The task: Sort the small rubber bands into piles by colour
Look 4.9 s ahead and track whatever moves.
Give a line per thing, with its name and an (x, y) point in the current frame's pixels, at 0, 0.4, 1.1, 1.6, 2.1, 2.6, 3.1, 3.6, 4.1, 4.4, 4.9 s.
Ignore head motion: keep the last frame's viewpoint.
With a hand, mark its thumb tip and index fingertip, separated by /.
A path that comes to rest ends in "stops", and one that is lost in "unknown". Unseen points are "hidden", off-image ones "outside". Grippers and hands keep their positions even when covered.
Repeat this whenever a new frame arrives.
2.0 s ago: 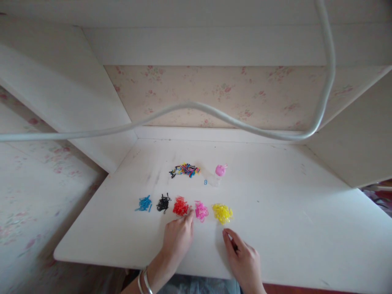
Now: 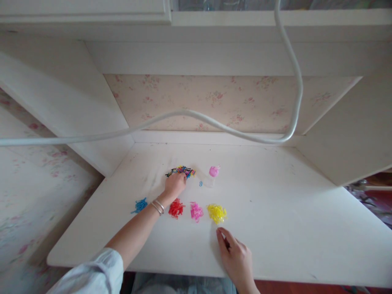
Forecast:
black rubber band: hidden (184, 173) (182, 176) (173, 207) hidden hidden hidden hidden hidden hidden hidden
black rubber band: hidden hidden (182, 189) (182, 189) (182, 189) (181, 188) (156, 200) hidden hidden hidden hidden
left hand: (185, 177)/(185, 179) (183, 175)/(183, 176) (181, 175)/(182, 178) (172, 211)/(175, 210) (153, 226)/(155, 222) (146, 234)/(150, 228) (146, 234)/(150, 228) (145, 223)/(150, 221) (167, 181)/(167, 180) (167, 178)/(168, 180) (164, 177)/(164, 180)
right hand: (220, 234)/(216, 232) (220, 234)/(216, 232) (220, 234)/(216, 232) (219, 235)/(217, 233) (194, 210)/(193, 210) (182, 188)/(184, 191) (158, 201)/(160, 206) (172, 213)/(171, 220) (195, 238)/(192, 236) stops

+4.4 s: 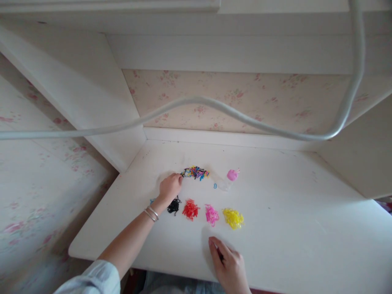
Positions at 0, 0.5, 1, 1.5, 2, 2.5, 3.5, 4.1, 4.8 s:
black rubber band: (182, 175) (180, 175) (171, 202) hidden hidden hidden hidden hidden hidden
left hand: (181, 178)/(181, 179) (179, 177)/(178, 180) (169, 207)/(170, 206) (163, 219)/(164, 220) (159, 229)/(159, 239) (160, 228)/(161, 236) (170, 197)/(172, 198) (177, 173)/(177, 175) (168, 173)/(167, 174)
right hand: (213, 245)/(207, 241) (212, 246)/(207, 242) (210, 245)/(205, 244) (197, 211)/(195, 213) (180, 180)/(185, 180) (186, 180)/(187, 183) (216, 238)/(213, 236) stops

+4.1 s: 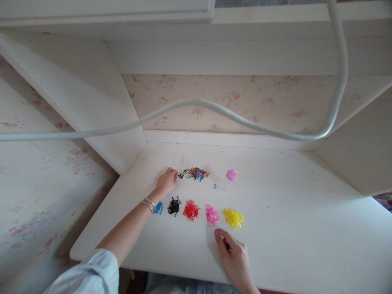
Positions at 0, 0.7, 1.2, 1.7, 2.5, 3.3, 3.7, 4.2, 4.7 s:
black rubber band: (179, 176) (171, 175) (173, 191) (170, 207) hidden hidden hidden hidden hidden
black rubber band: hidden hidden (168, 176) (168, 176) (167, 176) (169, 203) hidden hidden hidden
left hand: (177, 174)/(177, 176) (168, 174)/(167, 176) (171, 191)/(171, 192) (167, 213)/(170, 209) (157, 221)/(161, 219) (157, 220)/(161, 220) (160, 219)/(164, 218) (176, 180)/(178, 180) (177, 175)/(178, 175)
right hand: (218, 235)/(213, 234) (217, 235)/(213, 235) (217, 235)/(213, 235) (212, 232)/(209, 233) (168, 182)/(171, 177) (174, 206)/(175, 212) (184, 214)/(184, 223) (209, 242)/(204, 240) (209, 239)/(204, 239)

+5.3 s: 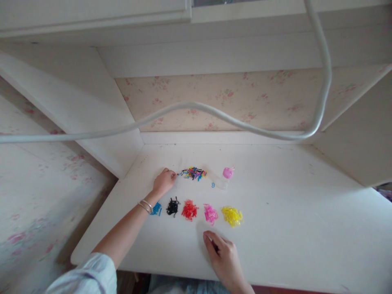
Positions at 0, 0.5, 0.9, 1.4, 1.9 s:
black rubber band: (178, 174) (176, 174) (171, 192) (167, 203) (164, 200)
left hand: (175, 175)/(175, 176) (174, 175)/(175, 177) (170, 192)/(170, 195) (165, 206)/(167, 208) (160, 229)/(153, 246)
right hand: (207, 238)/(202, 238) (207, 238)/(202, 238) (207, 238)/(202, 237) (206, 237)/(202, 239) (198, 190)/(198, 191)

